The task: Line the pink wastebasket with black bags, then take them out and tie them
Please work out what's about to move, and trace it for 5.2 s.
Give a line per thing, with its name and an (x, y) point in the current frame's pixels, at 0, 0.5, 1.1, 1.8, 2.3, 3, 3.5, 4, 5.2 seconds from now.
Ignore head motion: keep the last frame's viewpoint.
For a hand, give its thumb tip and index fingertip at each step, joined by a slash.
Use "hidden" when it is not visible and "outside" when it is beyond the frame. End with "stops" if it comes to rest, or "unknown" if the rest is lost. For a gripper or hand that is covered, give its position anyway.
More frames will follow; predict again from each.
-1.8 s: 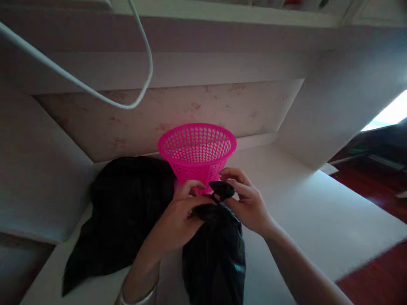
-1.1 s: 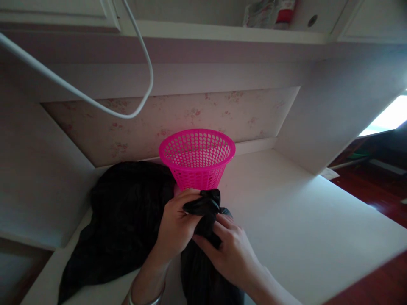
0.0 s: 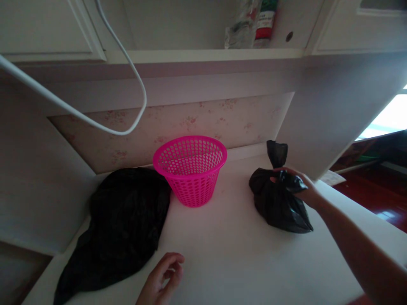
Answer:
loose black trash bag: (118, 227) (119, 223) (131, 262) (125, 263) (116, 257) (154, 247) (139, 243) (136, 229) (113, 257)
left hand: (179, 265)/(182, 262) (147, 252)/(145, 242) (68, 266)/(70, 265) (143, 249)/(147, 250) (140, 269)/(138, 253) (137, 280)/(136, 253) unknown
right hand: (272, 176)/(274, 172) (251, 227)/(258, 211) (175, 215)/(175, 207) (165, 254)/(143, 242) (167, 219)/(157, 206) (177, 221)/(176, 190) (192, 185)/(198, 198) (207, 200)/(210, 182) (186, 229)/(182, 203)

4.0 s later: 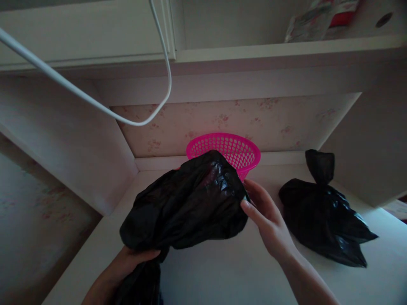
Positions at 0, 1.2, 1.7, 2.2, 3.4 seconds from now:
loose black trash bag: (184, 210) (155, 228) (174, 181) (194, 131) (211, 179)
pink plastic wastebasket: (229, 154) (229, 154) (229, 165) (217, 196) (224, 201)
right hand: (245, 200)/(247, 183) (219, 222)/(215, 197) (229, 178)/(227, 178) (230, 216)/(222, 210) (220, 156)/(221, 129)

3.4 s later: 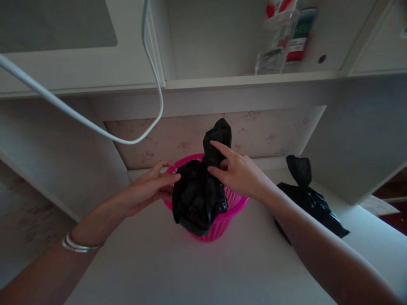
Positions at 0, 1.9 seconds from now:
left hand: (181, 173)/(175, 169) (157, 171)/(157, 170)
right hand: (208, 167)/(208, 142) (251, 173)/(249, 164)

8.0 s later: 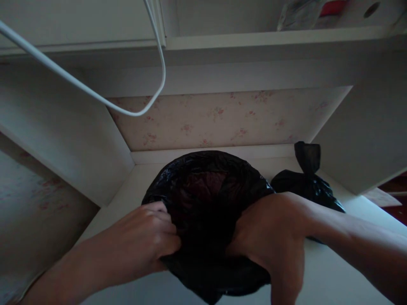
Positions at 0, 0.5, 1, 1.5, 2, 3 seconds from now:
loose black trash bag: (209, 222) (198, 212) (205, 219) (214, 210) (203, 206) (212, 187)
right hand: outside/(237, 286) (271, 297)/(247, 273) (273, 297)/(223, 248) outside/(260, 268) unknown

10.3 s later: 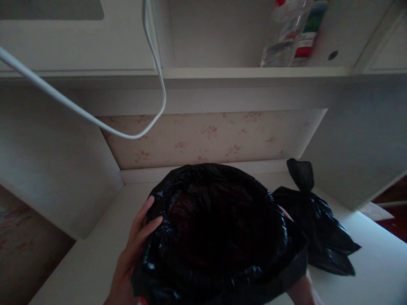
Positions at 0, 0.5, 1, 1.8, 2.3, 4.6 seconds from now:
loose black trash bag: (219, 236) (215, 218) (220, 213) (218, 203) (215, 200) hidden
pink plastic wastebasket: (215, 239) (212, 273) (207, 259) stops
left hand: (154, 243)/(156, 221) (157, 196)/(162, 213) (164, 186)/(177, 190) (175, 178)/(178, 169) (174, 176)/(172, 164) unknown

